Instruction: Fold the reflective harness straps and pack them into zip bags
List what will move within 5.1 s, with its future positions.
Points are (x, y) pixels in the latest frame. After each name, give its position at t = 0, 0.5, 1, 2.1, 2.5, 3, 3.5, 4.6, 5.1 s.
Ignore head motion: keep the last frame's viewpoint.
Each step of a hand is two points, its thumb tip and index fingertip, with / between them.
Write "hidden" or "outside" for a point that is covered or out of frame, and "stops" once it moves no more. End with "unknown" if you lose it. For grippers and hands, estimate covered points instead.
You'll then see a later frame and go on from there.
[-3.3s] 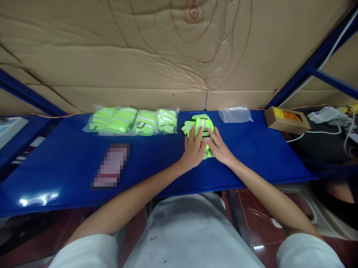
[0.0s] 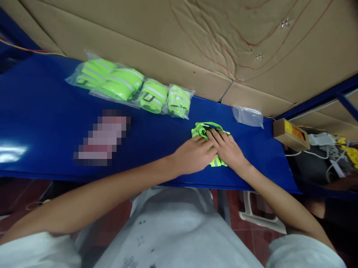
neon reflective harness strap: (209, 141) (212, 148) (211, 149) (212, 152) (213, 155) (213, 157) (215, 162) (232, 168) (257, 167)
left hand: (214, 153)/(213, 147) (208, 142)/(211, 134) (206, 140)/(206, 134) (213, 153)/(214, 151) (212, 165)/(214, 156) (207, 166)/(206, 149) (210, 168)/(214, 154) (250, 154)/(247, 142) (243, 116)/(253, 111)
right hand: (214, 145)/(205, 132) (217, 153)/(214, 141) (227, 137)/(229, 132) (225, 152)/(216, 140) (225, 165)/(220, 145) (221, 162)/(217, 145) (217, 175)/(213, 159) (225, 173)/(220, 156) (253, 166)/(249, 155)

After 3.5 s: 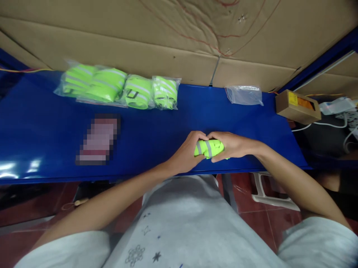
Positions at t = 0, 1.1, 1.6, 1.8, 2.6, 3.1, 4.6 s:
neon reflective harness strap: (209, 148) (225, 152) (252, 147) (249, 142) (229, 115) (221, 108) (196, 95)
clear zip bag: (244, 95) (244, 95) (244, 95) (244, 98) (210, 83) (202, 73) (197, 95)
left hand: (204, 155)/(207, 141) (237, 133)/(236, 122) (235, 95)/(245, 88) (228, 97)/(233, 96) (223, 105)/(229, 98) (212, 86)/(207, 87) (214, 108)/(211, 102)
right hand: (212, 161)/(207, 146) (217, 157)/(212, 141) (247, 146)/(244, 136) (245, 139)/(241, 130) (221, 110)/(224, 104) (218, 105)/(217, 97) (209, 111)/(211, 110)

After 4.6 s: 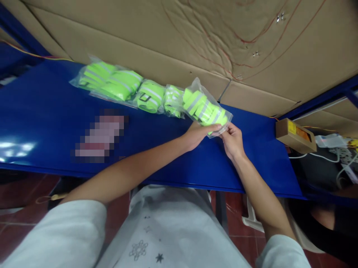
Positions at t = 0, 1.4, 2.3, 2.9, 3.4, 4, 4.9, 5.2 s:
neon reflective harness strap: (205, 109) (199, 100) (196, 149) (197, 148) (196, 147) (192, 152) (193, 153) (192, 159)
clear zip bag: (205, 109) (201, 102) (196, 146) (198, 145) (196, 144) (193, 149) (193, 151) (191, 157)
left hand: (221, 125)/(218, 118) (214, 110)/(216, 113) (203, 126)/(204, 125) (202, 121)/(205, 122) (198, 117)/(200, 121) (203, 126)/(202, 127) (203, 130)/(202, 129) (205, 137)/(203, 135)
right hand: (216, 126)/(217, 125) (224, 123)/(225, 110) (221, 129)/(219, 131) (223, 132)/(223, 132) (221, 132)/(223, 133) (211, 136)/(213, 137) (214, 133)/(214, 134) (208, 139)/(207, 137)

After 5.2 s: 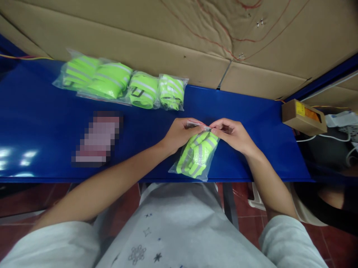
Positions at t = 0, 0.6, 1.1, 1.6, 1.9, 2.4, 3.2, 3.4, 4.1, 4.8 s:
clear zip bag: (196, 153) (196, 154) (195, 156) (195, 154) (195, 153) (195, 156) (195, 157) (198, 152) (195, 151) (196, 160)
left hand: (208, 129)/(206, 128) (209, 130)/(207, 129) (208, 132)/(208, 131) (208, 129)/(208, 130) (207, 127)/(206, 127) (209, 131)/(207, 131) (208, 131)/(206, 131) (198, 125)/(202, 126) (203, 125)/(201, 126) (207, 136)/(203, 135)
right hand: (212, 131)/(210, 129) (212, 129)/(210, 134) (209, 134)/(210, 134) (211, 132)/(210, 133) (213, 132)/(213, 133) (209, 135)/(210, 136) (208, 132)/(208, 134) (213, 132)/(211, 131) (213, 131)/(213, 131) (205, 136)/(208, 138)

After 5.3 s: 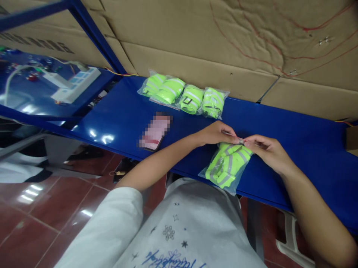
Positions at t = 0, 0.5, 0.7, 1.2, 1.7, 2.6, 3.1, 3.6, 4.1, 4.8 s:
neon reflective harness strap: (228, 165) (228, 158) (228, 157) (238, 141) (253, 137) (258, 123) (259, 124) (258, 123) (258, 122) (249, 114)
clear zip bag: (228, 164) (228, 157) (228, 155) (238, 141) (254, 134) (259, 121) (260, 123) (259, 122) (258, 121) (250, 112)
zip bag packed with a neon harness: (214, 103) (214, 103) (214, 103) (214, 103) (214, 103) (214, 103) (234, 90) (216, 100) (211, 95) (211, 99)
left hand: (241, 142)/(239, 141) (229, 135)/(236, 128) (227, 133)/(237, 123) (236, 110)/(239, 105) (252, 140)/(247, 128) (227, 125)/(232, 101) (217, 86)/(227, 90) (214, 100)/(213, 91) (222, 116)/(220, 98) (239, 124)/(234, 113)
right hand: (244, 144)/(243, 144) (251, 142)/(249, 139) (252, 139)/(252, 139) (242, 147)/(247, 124) (261, 136)/(246, 128) (258, 129)/(269, 117) (262, 128)/(272, 115) unknown

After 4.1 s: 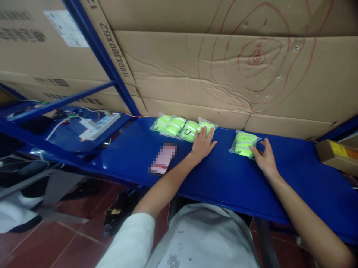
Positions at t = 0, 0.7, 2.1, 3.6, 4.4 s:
neon reflective harness strap: (245, 144) (236, 139) (233, 146) (238, 156) (228, 150)
clear zip bag: (245, 144) (236, 138) (234, 146) (239, 155) (229, 150)
left hand: (216, 143)/(213, 130) (230, 147)/(225, 140) (233, 157)/(234, 153) (223, 140)/(226, 147) (222, 143)/(223, 149)
right hand: (249, 149)/(261, 138) (242, 148)/(251, 136) (235, 157)/(237, 157) (252, 153)/(250, 152) (242, 152)/(238, 150)

